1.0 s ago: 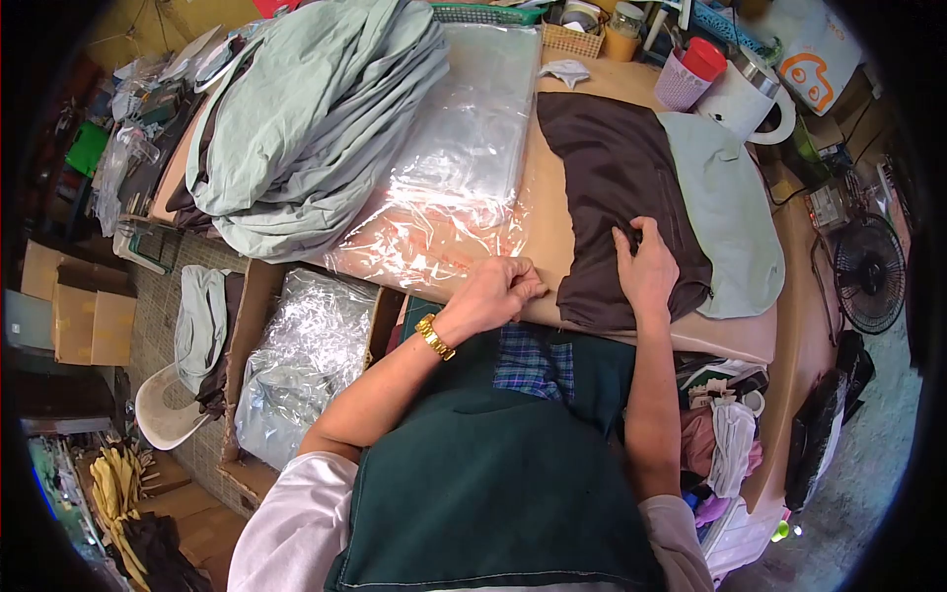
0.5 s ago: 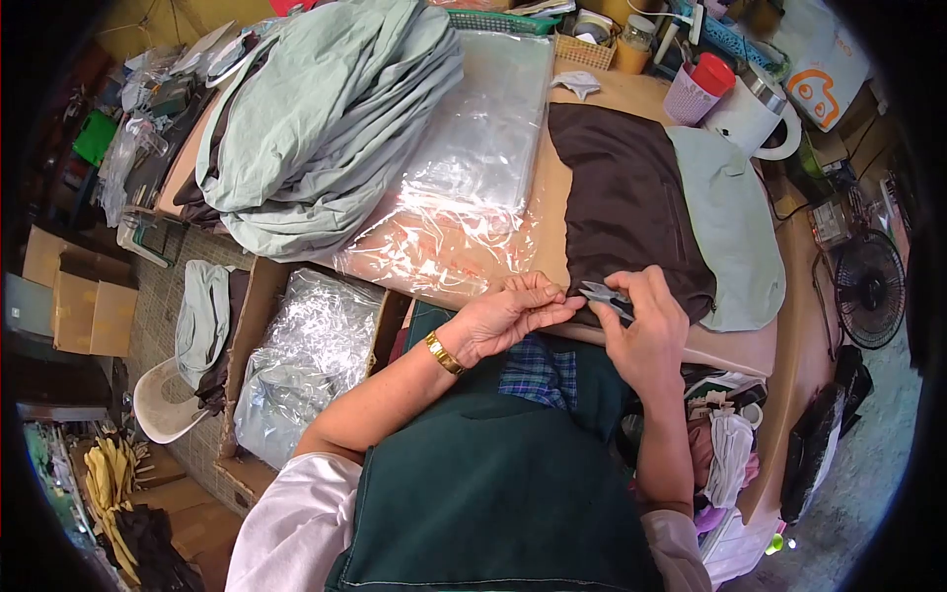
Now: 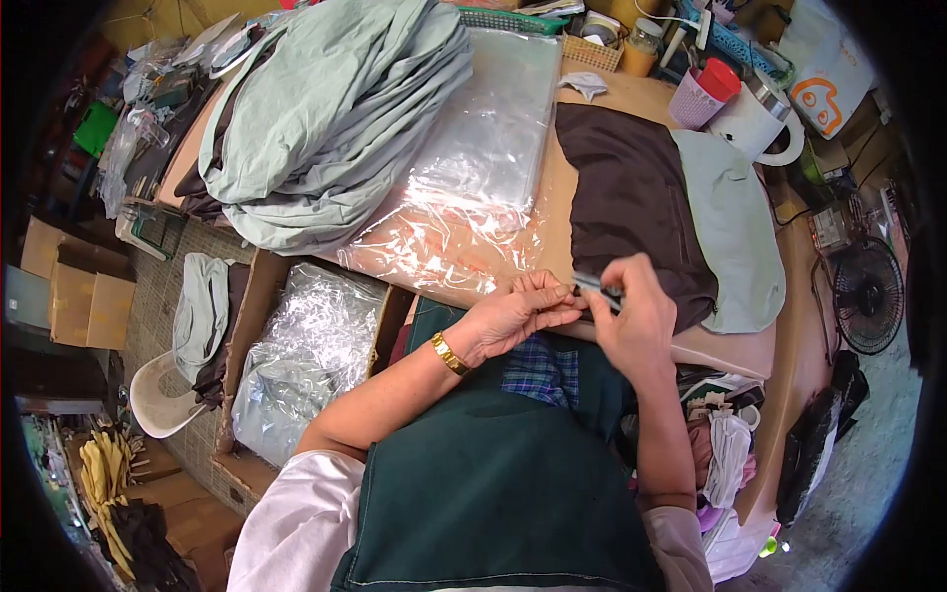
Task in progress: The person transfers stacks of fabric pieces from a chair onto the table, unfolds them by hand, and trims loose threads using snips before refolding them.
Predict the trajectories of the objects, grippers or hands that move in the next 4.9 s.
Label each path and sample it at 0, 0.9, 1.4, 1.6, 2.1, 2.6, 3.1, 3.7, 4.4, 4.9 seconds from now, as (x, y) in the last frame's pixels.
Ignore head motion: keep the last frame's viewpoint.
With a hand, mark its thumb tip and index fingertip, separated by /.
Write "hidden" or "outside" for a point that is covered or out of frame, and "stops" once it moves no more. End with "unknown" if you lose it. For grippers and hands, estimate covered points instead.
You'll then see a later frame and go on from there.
brown and pale green fabric bag: (669, 219) (672, 216) (675, 218) (673, 217) (671, 221) (670, 219) (670, 221) (663, 229) (648, 263) (619, 285)
black thread snips: (598, 287) (647, 256) (652, 282) (644, 289) (637, 287) (604, 294) (652, 290) (644, 289) (687, 346) hidden
left hand: (562, 285)/(566, 294) (572, 306)/(558, 314) (548, 329)/(545, 319) (592, 319)/(588, 290) (564, 278)/(568, 285) (568, 275)/(576, 285) (534, 300)/(537, 311) (555, 332)/(533, 358) (526, 347)/(536, 340) (489, 390)/(490, 370)
right hand: (591, 295)/(608, 278) (633, 237)/(639, 251) (616, 262)/(625, 281) (610, 267)/(616, 289) (603, 271)/(603, 292) (600, 304)/(609, 285) (630, 289)/(648, 267) (633, 287)/(646, 271) (659, 333)/(655, 341) (623, 162)/(631, 150)

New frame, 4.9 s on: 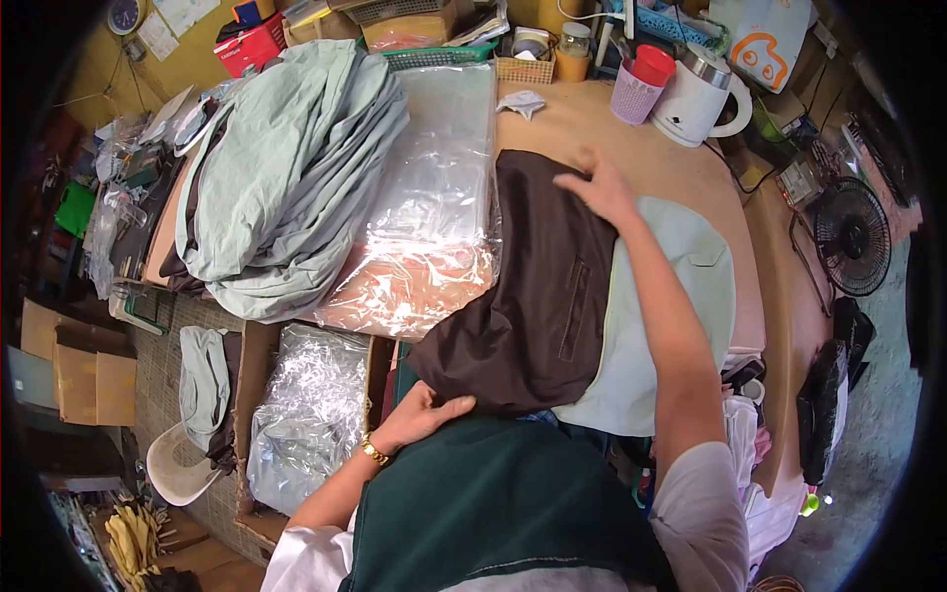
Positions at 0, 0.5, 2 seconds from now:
brown and pale green fabric bag: (584, 296) (309, 147) (467, 246)
left hand: (473, 420)/(474, 401) (286, 390)/(243, 347) (470, 270)/(491, 245)
right hand: (568, 173)/(574, 159) (629, 18)/(632, 32) (548, 310)/(552, 295)

